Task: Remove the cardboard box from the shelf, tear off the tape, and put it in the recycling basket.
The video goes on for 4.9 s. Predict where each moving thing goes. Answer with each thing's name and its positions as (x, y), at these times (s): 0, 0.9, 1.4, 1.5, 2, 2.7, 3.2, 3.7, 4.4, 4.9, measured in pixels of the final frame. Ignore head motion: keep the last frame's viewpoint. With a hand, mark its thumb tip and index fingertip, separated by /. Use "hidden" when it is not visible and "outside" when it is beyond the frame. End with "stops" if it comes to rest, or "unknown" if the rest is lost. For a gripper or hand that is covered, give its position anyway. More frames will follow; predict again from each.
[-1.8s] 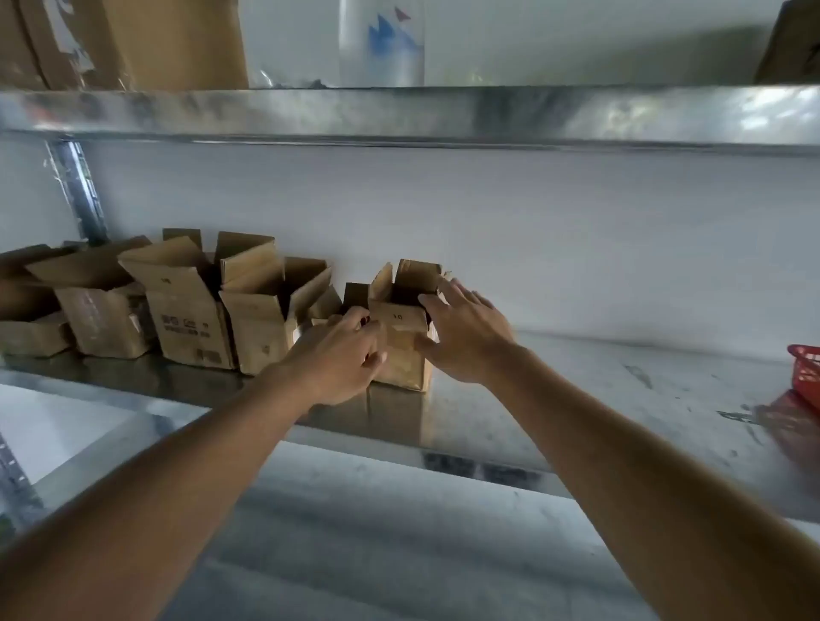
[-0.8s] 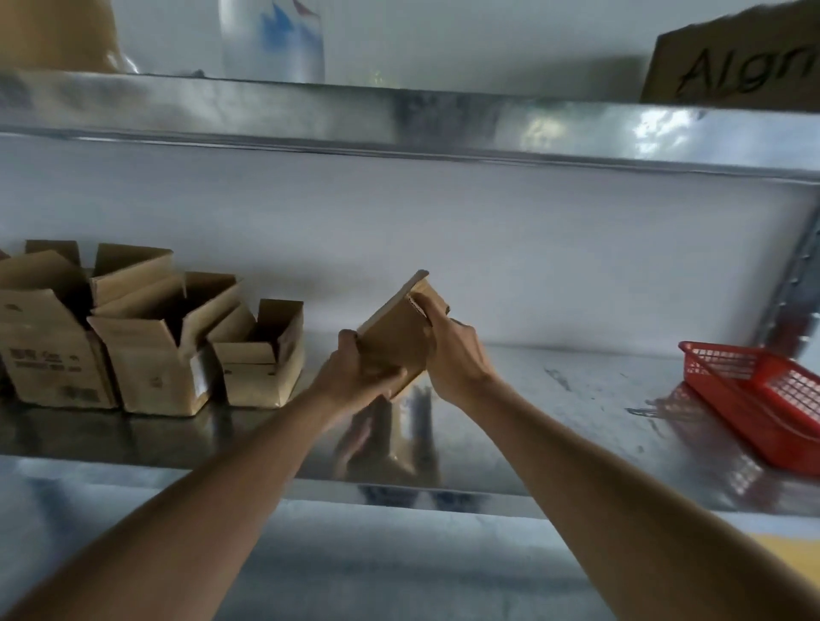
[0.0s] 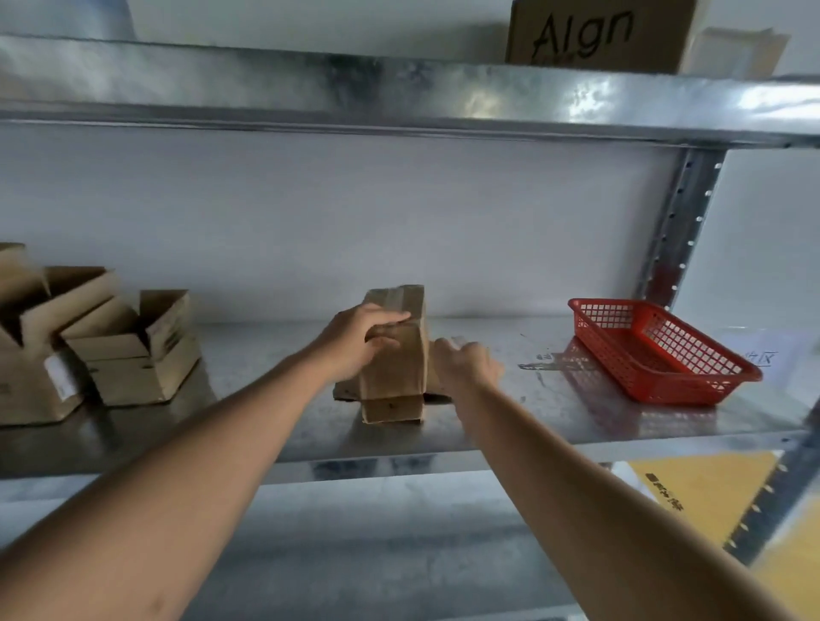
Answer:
small brown cardboard box: (393, 356) (408, 372) (408, 371) (409, 371) (416, 370) stops
left hand: (392, 344)/(405, 313) (411, 375)/(421, 333) (418, 372)/(419, 330) (417, 373)/(418, 328) (431, 368)/(428, 330) (424, 370)/(425, 339) (411, 381)/(414, 330) (419, 379)/(419, 344) (425, 379)/(425, 316) (435, 380)/(427, 330)
right hand: (443, 339)/(448, 361) (436, 364)/(431, 346) (452, 359)/(448, 356) (453, 357)/(447, 360) (469, 352)/(471, 345) (431, 329)/(417, 328) (416, 344)/(409, 331) (402, 364)/(387, 345) (428, 335)/(417, 347) (414, 342)/(409, 345)

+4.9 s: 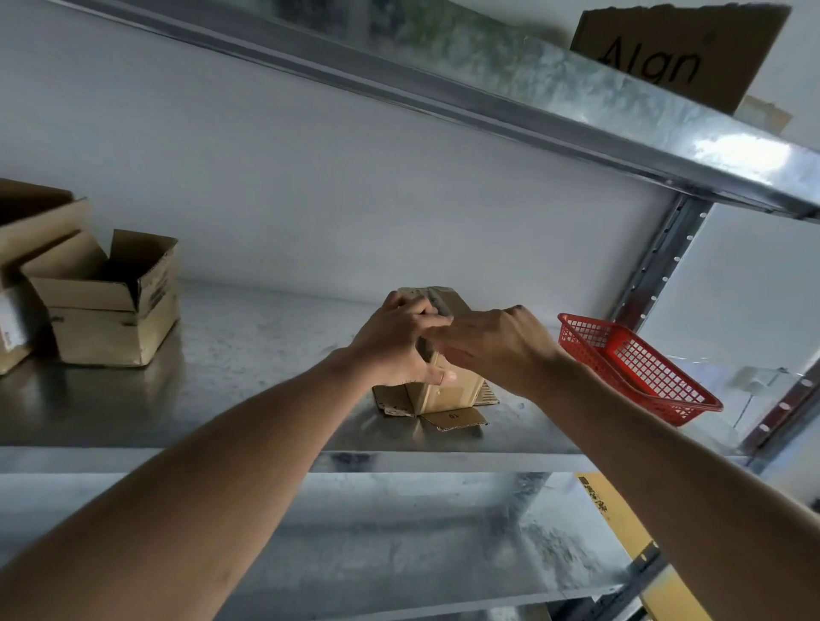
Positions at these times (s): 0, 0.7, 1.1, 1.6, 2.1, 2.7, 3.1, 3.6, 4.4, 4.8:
small brown cardboard box: (433, 362) (435, 361) (444, 358) (442, 357) (441, 359) (442, 358) (441, 359) (445, 359) (458, 357) (459, 357)
left hand: (455, 378)/(445, 325) (464, 383)/(449, 330) (465, 386)/(456, 315) (464, 385)/(458, 322) (464, 387)/(465, 334) (457, 385)/(457, 324) (457, 388)/(460, 328) (459, 380)/(458, 311) (472, 366)/(463, 313) (482, 350)/(462, 319)
right hand: (449, 338)/(442, 341) (480, 351)/(461, 349) (470, 321)/(466, 324) (480, 353)/(472, 353) (450, 341)/(451, 334) (445, 329)/(444, 314) (437, 335)/(440, 337) (499, 332)/(491, 335) (508, 341)/(507, 326) (523, 324)/(513, 326)

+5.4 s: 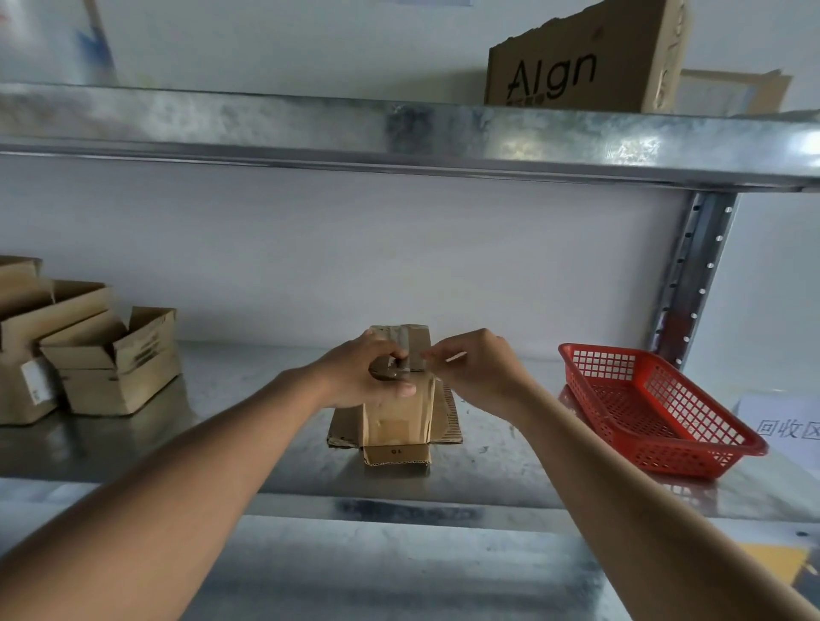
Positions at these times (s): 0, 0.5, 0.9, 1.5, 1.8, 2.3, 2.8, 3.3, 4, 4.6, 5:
small brown cardboard box: (396, 396) (397, 398) (406, 386) (512, 399) (534, 402) (535, 403) (529, 405) (498, 409) (454, 399) (420, 396) (423, 393)
scrap of clear tape: hidden (432, 365) (477, 365) (588, 371) (612, 396) hidden hidden hidden hidden hidden hidden
left hand: (415, 388)/(407, 358) (421, 394)/(405, 370) (431, 382)/(414, 357) (539, 392)/(518, 358) (566, 396)/(536, 359) (567, 399)/(534, 365) (543, 405)/(522, 356) (512, 387)/(487, 389) (446, 361)/(460, 355) (429, 359)/(429, 353) (433, 358)/(433, 346)
right hand: (428, 360)/(419, 362) (437, 368)/(436, 362) (482, 365)/(480, 361) (601, 365)/(594, 368) (623, 393)/(608, 386) (624, 397)/(614, 381) (556, 377)/(542, 366) (500, 364)/(510, 375) (490, 376)/(472, 357) (457, 359)/(445, 351) (462, 390)/(463, 366)

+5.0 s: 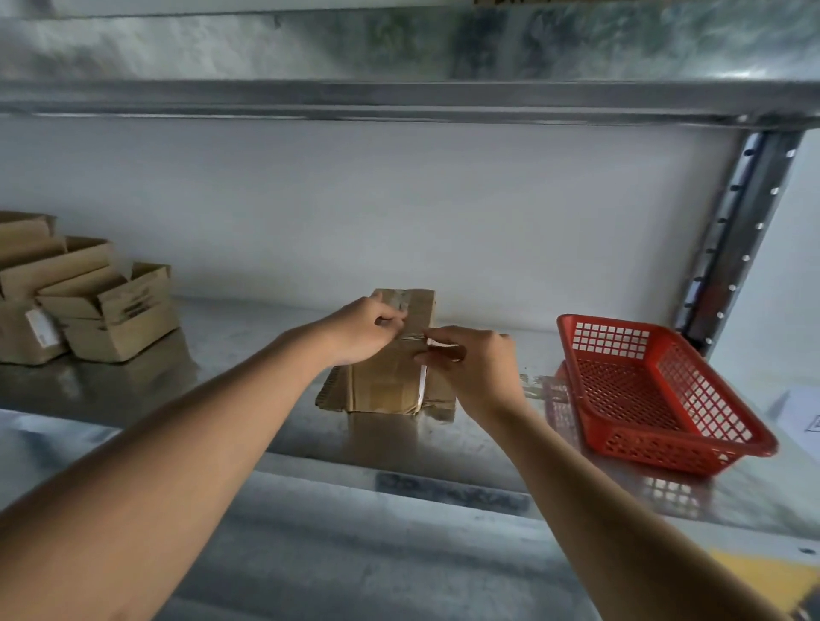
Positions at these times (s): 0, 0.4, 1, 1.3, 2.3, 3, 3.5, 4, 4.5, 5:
small brown cardboard box: (389, 359) (388, 359) (396, 360) (394, 362) (380, 372) (380, 371) (375, 372) stops
left hand: (400, 322)/(407, 310) (401, 321)/(408, 310) (410, 327)/(411, 320) (409, 325)/(407, 339) (406, 313)/(420, 311) (403, 319)/(399, 338) (406, 318)/(419, 311) (406, 318)/(423, 312) (400, 323)/(421, 315) (405, 334)/(414, 312)
right hand: (422, 357)/(426, 332) (431, 356)/(424, 355) (469, 344)/(447, 337) (445, 333)/(441, 333) (421, 328)/(408, 323) (430, 298)/(424, 295) (417, 357)/(403, 355) (397, 372)/(397, 366) (394, 343)/(387, 331) (390, 360)/(385, 346)

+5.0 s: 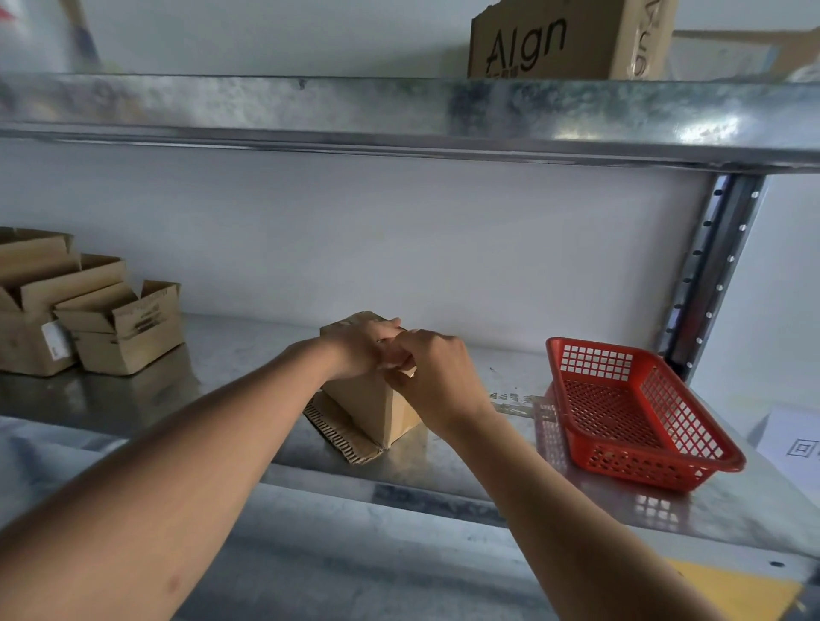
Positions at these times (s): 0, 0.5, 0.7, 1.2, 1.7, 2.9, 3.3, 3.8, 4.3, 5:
small brown cardboard box: (369, 388) (370, 386) (379, 387) (441, 397) (475, 399) stops
scrap of clear tape: hidden (398, 373) (424, 348) (538, 344) (577, 398) hidden (576, 415) (575, 387) (591, 407) hidden
left hand: (402, 353)/(410, 332) (404, 334)/(420, 332) (415, 345)/(425, 332) (484, 374)/(487, 343) (516, 378)/(521, 350) (517, 378)/(521, 351) stops
right hand: (387, 376)/(383, 363) (402, 377)/(397, 375) (430, 348)/(438, 343) (544, 339)/(538, 339) (572, 397)/(584, 391) (594, 418)/(585, 415) (582, 419)/(582, 405) (573, 381)/(590, 368) (596, 393)/(594, 374) (534, 365)/(524, 360)

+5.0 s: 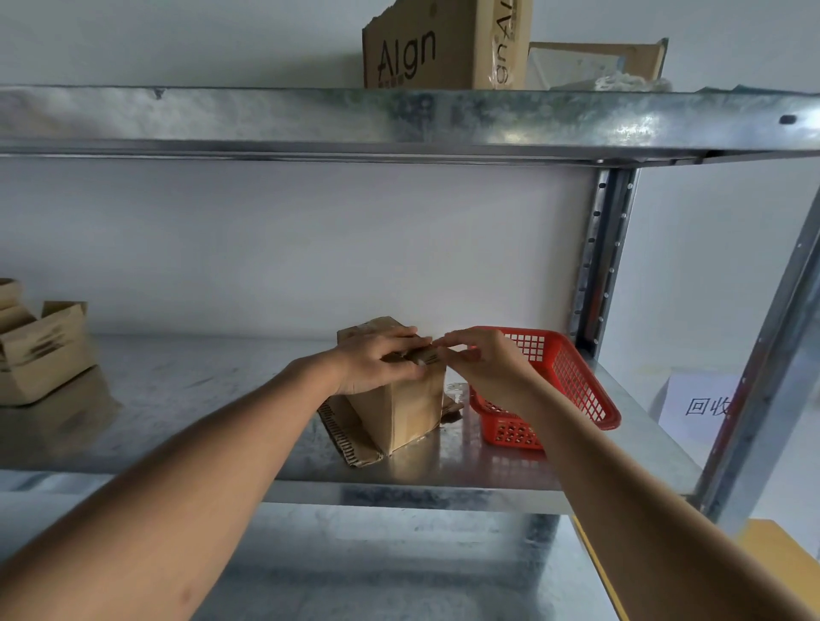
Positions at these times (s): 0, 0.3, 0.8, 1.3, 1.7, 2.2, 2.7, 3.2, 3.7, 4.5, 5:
small brown cardboard box: (388, 391) (381, 392) (359, 395) (351, 402) (353, 402) (352, 401) (349, 402) (350, 399) (348, 400) (326, 402) (324, 399)
left hand: (425, 369)/(433, 342) (405, 345)/(425, 340) (386, 335)/(402, 329) (374, 340)/(394, 327) (374, 343)/(393, 329) (372, 340)/(394, 326) (386, 348)/(399, 333) (383, 342)/(381, 359) (377, 349)/(389, 353) (372, 376)/(394, 342) (364, 377)/(397, 344)
right hand: (439, 352)/(432, 348) (427, 359)/(420, 355) (409, 351)/(417, 357) (394, 353)/(403, 353) (400, 351)/(392, 351) (393, 353)/(401, 350) (400, 352)/(402, 351) (402, 354)/(415, 364) (408, 356)/(417, 361) (393, 374)/(395, 382) (386, 378)/(380, 382)

